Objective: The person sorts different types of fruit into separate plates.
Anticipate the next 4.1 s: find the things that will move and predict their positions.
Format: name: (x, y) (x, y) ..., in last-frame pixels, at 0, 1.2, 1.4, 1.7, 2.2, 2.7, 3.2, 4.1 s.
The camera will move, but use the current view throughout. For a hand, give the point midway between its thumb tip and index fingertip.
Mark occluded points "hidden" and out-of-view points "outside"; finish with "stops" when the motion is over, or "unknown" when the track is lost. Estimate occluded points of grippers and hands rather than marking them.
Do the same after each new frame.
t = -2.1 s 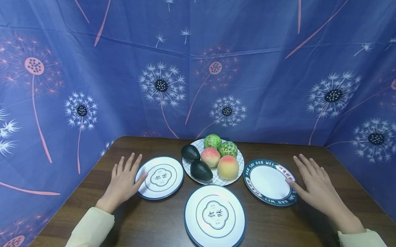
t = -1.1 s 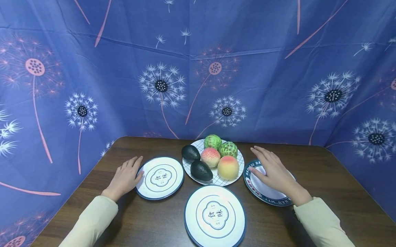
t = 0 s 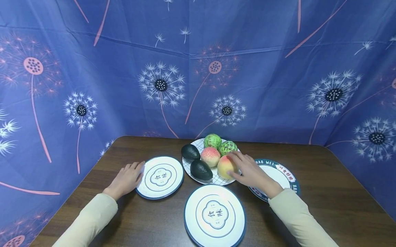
large yellow peach: (227, 167) (226, 168) (226, 168) (226, 168) (226, 168) (226, 165) (225, 158) (207, 155)
right hand: (231, 165) (228, 169) (228, 170) (228, 170) (228, 171) (227, 166) (226, 161) (209, 156)

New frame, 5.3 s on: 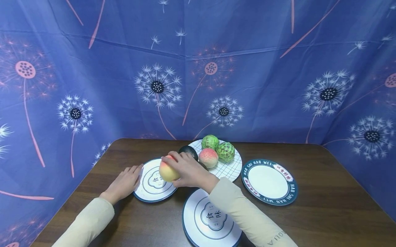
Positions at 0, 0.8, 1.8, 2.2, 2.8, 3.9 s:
large yellow peach: (170, 169) (155, 176) (149, 179) stops
right hand: (169, 173) (155, 177) (150, 180) (149, 180) (149, 179) (163, 167)

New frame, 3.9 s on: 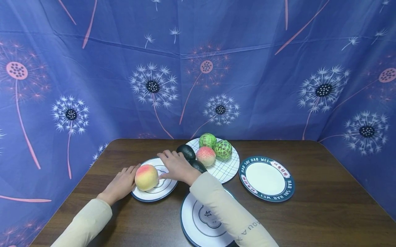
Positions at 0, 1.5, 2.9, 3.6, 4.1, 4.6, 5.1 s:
pink speckled peach: (205, 156) (205, 156) (203, 157) (203, 157) (203, 156) (202, 153) (199, 152)
right hand: (160, 167) (201, 150) (206, 157) (206, 158) (205, 158) (203, 155) (201, 154)

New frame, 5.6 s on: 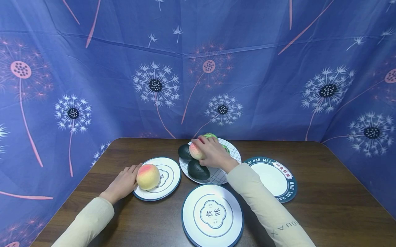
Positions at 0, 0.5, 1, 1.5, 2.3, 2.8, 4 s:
pink speckled peach: (197, 150) (188, 151) (178, 156) (172, 163) (167, 169) stops
right hand: (199, 152) (189, 153) (179, 160) (172, 166) (169, 173) stops

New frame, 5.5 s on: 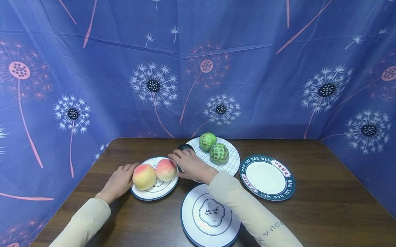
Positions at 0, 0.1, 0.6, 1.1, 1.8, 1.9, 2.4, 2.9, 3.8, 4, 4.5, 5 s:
dark green avocado: (196, 167) (196, 167) (196, 167) (196, 167) (195, 169) (195, 169) (195, 169) (196, 168) (204, 173) (204, 177) (205, 186) (207, 192)
left hand: (138, 171) (137, 170) (134, 164) (135, 156) (155, 159) (158, 161) (171, 169) (181, 178) (192, 193) stops
right hand: (175, 167) (177, 166) (187, 163) (194, 165) (195, 169) (195, 170) (195, 170) (197, 169) (204, 175) (205, 180) (205, 189) (208, 195)

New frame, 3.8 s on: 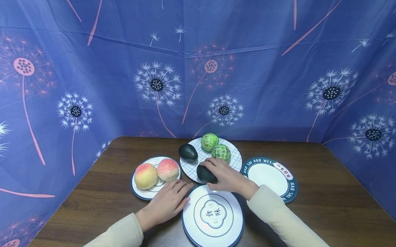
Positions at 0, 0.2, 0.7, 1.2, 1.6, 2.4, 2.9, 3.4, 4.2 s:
dark green avocado: (207, 174) (207, 178) (208, 188) (210, 193) stops
right hand: (207, 176) (208, 181) (207, 191) (210, 196) (210, 198) (209, 199) (207, 191) (204, 177) (201, 159)

